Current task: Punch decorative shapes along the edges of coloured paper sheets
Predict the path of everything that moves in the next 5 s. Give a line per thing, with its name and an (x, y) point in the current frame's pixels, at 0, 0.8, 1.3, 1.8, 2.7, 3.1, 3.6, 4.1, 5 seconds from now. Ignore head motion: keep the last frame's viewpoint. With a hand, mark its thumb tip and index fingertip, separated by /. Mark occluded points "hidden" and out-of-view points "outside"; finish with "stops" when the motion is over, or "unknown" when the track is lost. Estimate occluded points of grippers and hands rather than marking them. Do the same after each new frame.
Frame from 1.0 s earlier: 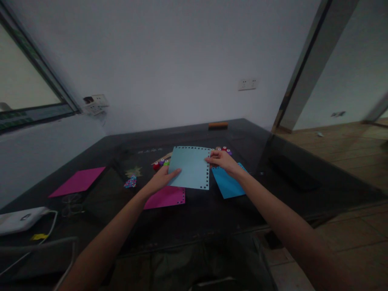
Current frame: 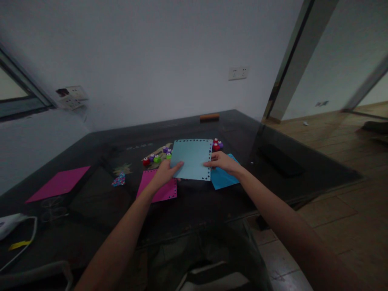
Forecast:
light blue paper sheet: (192, 159) (198, 149) (202, 144) (200, 144) (205, 140) (206, 140) (204, 140) (202, 140) (197, 143)
green craft punch: (169, 158) (169, 158) (170, 158) (168, 157) (192, 164) (193, 164) stops
left hand: (183, 163)/(182, 165) (166, 158)/(167, 154) (173, 159)/(170, 154) (171, 159)/(172, 155) (189, 161)/(192, 157) (191, 163)/(193, 158) (193, 164)/(193, 161) (194, 165)/(194, 161) (196, 166)/(195, 167)
right hand: (203, 165)/(203, 164) (207, 159)/(210, 161) (208, 154)/(213, 158) (206, 157)/(211, 159) (205, 155)/(208, 156) (206, 153)/(208, 154) (205, 155)/(208, 155) (204, 155)/(206, 155) (200, 160)/(202, 159)

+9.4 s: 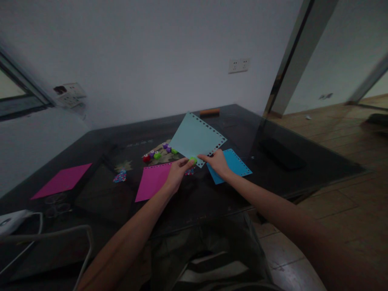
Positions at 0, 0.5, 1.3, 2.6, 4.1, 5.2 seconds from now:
light blue paper sheet: (197, 139) (198, 139) (200, 137) (200, 136) (201, 136) (244, 116)
green craft punch: (193, 161) (195, 160) (187, 163) (183, 162) (184, 162) (196, 155)
left hand: (194, 161)/(196, 161) (196, 162)/(194, 161) (191, 164)/(192, 164) (180, 157)/(186, 163) (189, 164)/(186, 164) (198, 159)/(199, 154)
right hand: (198, 156)/(201, 155) (199, 155)/(201, 155) (201, 153)/(203, 151) (202, 153)/(204, 151) (202, 153)/(204, 153) (243, 130)/(242, 130)

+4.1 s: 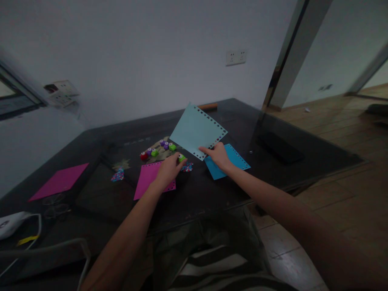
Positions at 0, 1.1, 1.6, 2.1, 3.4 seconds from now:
light blue paper sheet: (198, 132) (241, 110) (238, 122) (236, 122) (217, 145)
green craft punch: (181, 158) (193, 151) (203, 140) (210, 141) hidden
left hand: (186, 160)/(183, 161) (196, 155)/(196, 150) (204, 144)/(204, 140) (209, 143)/(208, 140) (200, 155)/(198, 151)
right hand: (199, 149)/(202, 149) (240, 124)/(240, 124) (242, 132)/(240, 131) (241, 132)/(239, 132) (230, 143)/(232, 141)

